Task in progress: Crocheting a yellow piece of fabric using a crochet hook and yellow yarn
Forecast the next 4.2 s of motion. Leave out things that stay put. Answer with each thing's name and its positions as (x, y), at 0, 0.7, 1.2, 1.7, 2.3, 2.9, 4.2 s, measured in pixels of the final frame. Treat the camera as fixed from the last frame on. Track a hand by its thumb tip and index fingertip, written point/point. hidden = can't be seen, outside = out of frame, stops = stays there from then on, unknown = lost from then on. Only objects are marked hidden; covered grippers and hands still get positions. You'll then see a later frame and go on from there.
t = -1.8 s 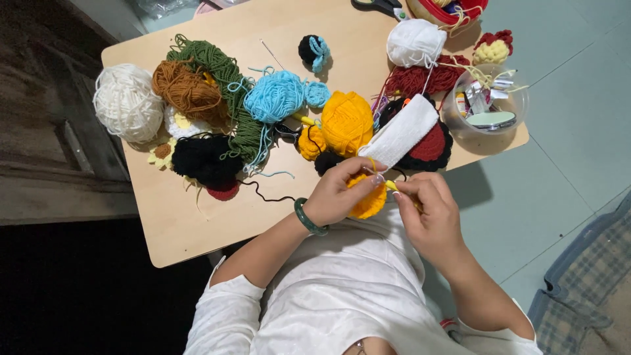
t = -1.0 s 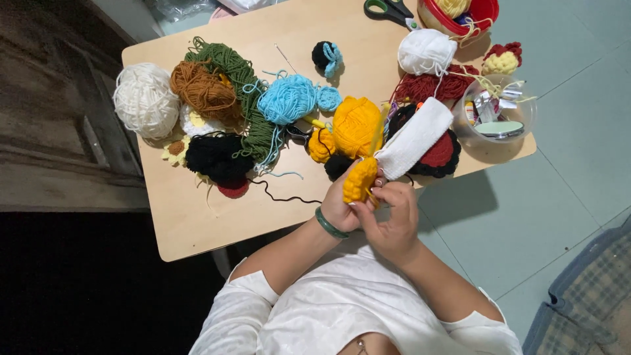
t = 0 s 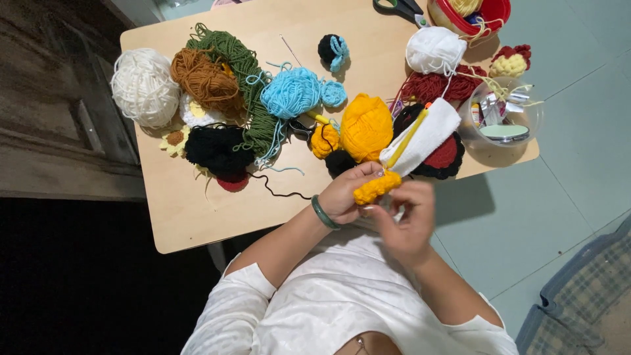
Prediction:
yellow crocheted piece: (378, 187) (369, 196) (364, 192) (361, 194) (389, 181) (394, 195) (366, 189)
yellow-handled crochet hook: (405, 143) (413, 148) (373, 150) (349, 151) (366, 204) (409, 235) (370, 171)
left hand: (383, 174)/(384, 180) (379, 172)/(383, 175) (370, 164)/(373, 166) (372, 176)/(374, 176) (361, 177)/(368, 178) (387, 198)/(389, 211) (349, 162)/(357, 162)
right hand: (374, 204)/(393, 194) (390, 197)/(376, 167) (414, 201)/(410, 171) (343, 213)/(373, 200) (396, 194)/(404, 168) (417, 206)/(406, 180) (373, 213)/(397, 208)

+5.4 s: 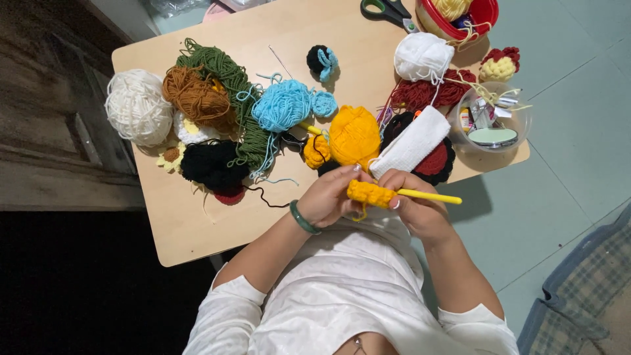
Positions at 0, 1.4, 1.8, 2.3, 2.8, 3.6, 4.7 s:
yellow crocheted piece: (372, 194) (361, 210) (363, 206) (365, 202) stops
yellow-handled crochet hook: (422, 195) (416, 211) (410, 208) (413, 205) (413, 195) (415, 188) (417, 188)
left hand: (358, 171)/(371, 182) (352, 200)/(361, 189) (353, 195)/(361, 185) (353, 192)/(361, 182) (354, 185)/(362, 177) (352, 179)/(359, 170) (360, 199)/(363, 178)
right hand: (392, 197)/(387, 197) (375, 212)/(368, 218) (371, 217)/(369, 216) (371, 214)/(370, 210) (376, 204)/(375, 200) (374, 194)/(372, 197) (381, 194)/(376, 192)

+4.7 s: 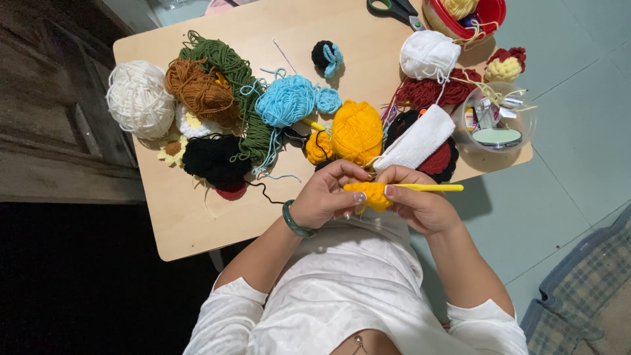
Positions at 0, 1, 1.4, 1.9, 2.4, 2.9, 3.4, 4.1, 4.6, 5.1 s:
yellow crocheted piece: (369, 195) (357, 183) (361, 185) (358, 185) (371, 198) (371, 201) (375, 203) (379, 199) (379, 214) (376, 213)
yellow-handled crochet hook: (421, 187) (413, 200) (416, 199) (417, 203) (414, 187) (411, 191) (412, 203) (426, 190) (425, 191) (419, 189)
left hand: (363, 197)/(366, 176) (333, 177)/(342, 170) (342, 182)/(350, 176) (355, 191)/(356, 156) (362, 188)/(356, 175) (361, 189)/(352, 186) (369, 196)/(358, 191) (389, 203)/(385, 158) (385, 203)/(383, 165) (382, 203)/(380, 165)
right hand: (384, 193)/(379, 191) (391, 183)/(383, 176) (412, 189)/(391, 185) (420, 196)/(399, 190) (428, 183)/(413, 177) (402, 192)/(407, 184) (390, 192)/(389, 183) (414, 190)/(411, 184) (412, 190)/(408, 185) (409, 190)/(404, 183)

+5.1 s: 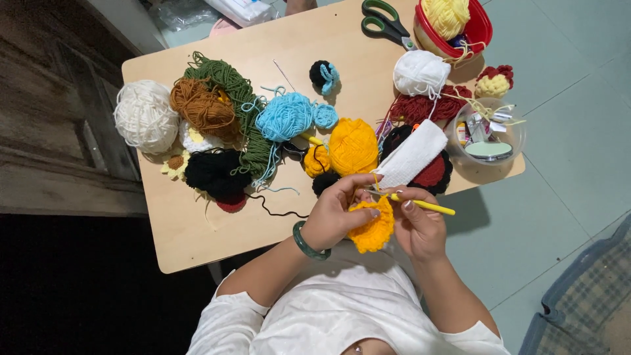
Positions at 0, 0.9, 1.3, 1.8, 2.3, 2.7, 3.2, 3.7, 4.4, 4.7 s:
yellow-handled crochet hook: (414, 202) (416, 210) (415, 202) (414, 203) (413, 205) (413, 206) (411, 208) (420, 212) (438, 217) (450, 217)
left hand: (378, 216)/(376, 179) (375, 212)/(381, 177) (377, 213)/(382, 180) (374, 214)/(380, 179) (371, 212)/(377, 176) (373, 214)/(378, 178) (377, 215)/(378, 178) (378, 214)/(380, 185) (372, 206)/(373, 179) (370, 204)/(373, 178)
right hand: (405, 202)/(399, 196) (395, 209)/(394, 205) (405, 203)/(405, 200) (404, 205)/(404, 200) (400, 206)/(399, 200) (403, 206)/(399, 199) (400, 210)/(395, 201) (406, 212)/(405, 205) (413, 212)/(415, 208) (427, 210)/(429, 206)

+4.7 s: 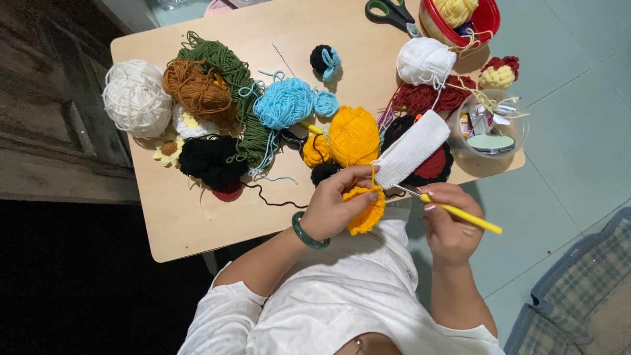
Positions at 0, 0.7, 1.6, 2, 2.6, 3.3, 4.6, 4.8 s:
yellow crocheted piece: (365, 210) (364, 212) (368, 184) (378, 196) (390, 202) (374, 195) (373, 207) (371, 211)
yellow-handled crochet hook: (453, 210) (443, 200) (451, 190) (408, 189) (404, 184) (415, 192) (408, 189) (406, 191)
left hand: (371, 195)/(375, 168) (374, 198)/(377, 171) (366, 186)/(348, 134) (375, 198)/(364, 146) (371, 209)/(377, 164) (372, 199)/(375, 169) (364, 210)/(373, 174) (361, 209)/(373, 174)
right hand: (429, 202)/(431, 198) (423, 197)/(422, 195) (434, 187)/(422, 199) (383, 193)/(387, 188) (385, 199)/(382, 206) (386, 202)/(380, 182) (389, 206)/(382, 199) (386, 211)/(379, 204)

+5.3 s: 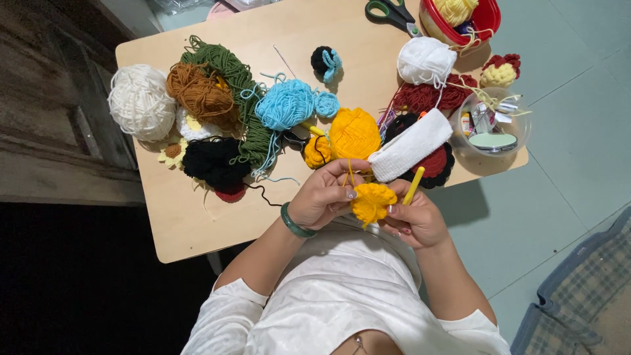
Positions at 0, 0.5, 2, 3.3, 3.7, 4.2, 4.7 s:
yellow crocheted piece: (373, 202) (375, 196) (376, 198) (362, 207) (342, 195) (242, 162) (211, 158)
yellow-handled crochet hook: (411, 191) (413, 184) (409, 190) (401, 204) (480, 191) (526, 152) (526, 156)
left hand: (355, 195)/(367, 164) (352, 187)/(363, 158) (361, 199)/(358, 148) (365, 200)/(366, 171) (335, 187)/(337, 152) (245, 157)/(218, 126) (207, 147)/(149, 129)
right hand: (387, 209)/(385, 195) (392, 201)/(387, 187) (390, 195)/(381, 190) (372, 202)/(383, 164) (452, 174)/(442, 180) (508, 133)/(536, 110) (487, 147)/(492, 147)

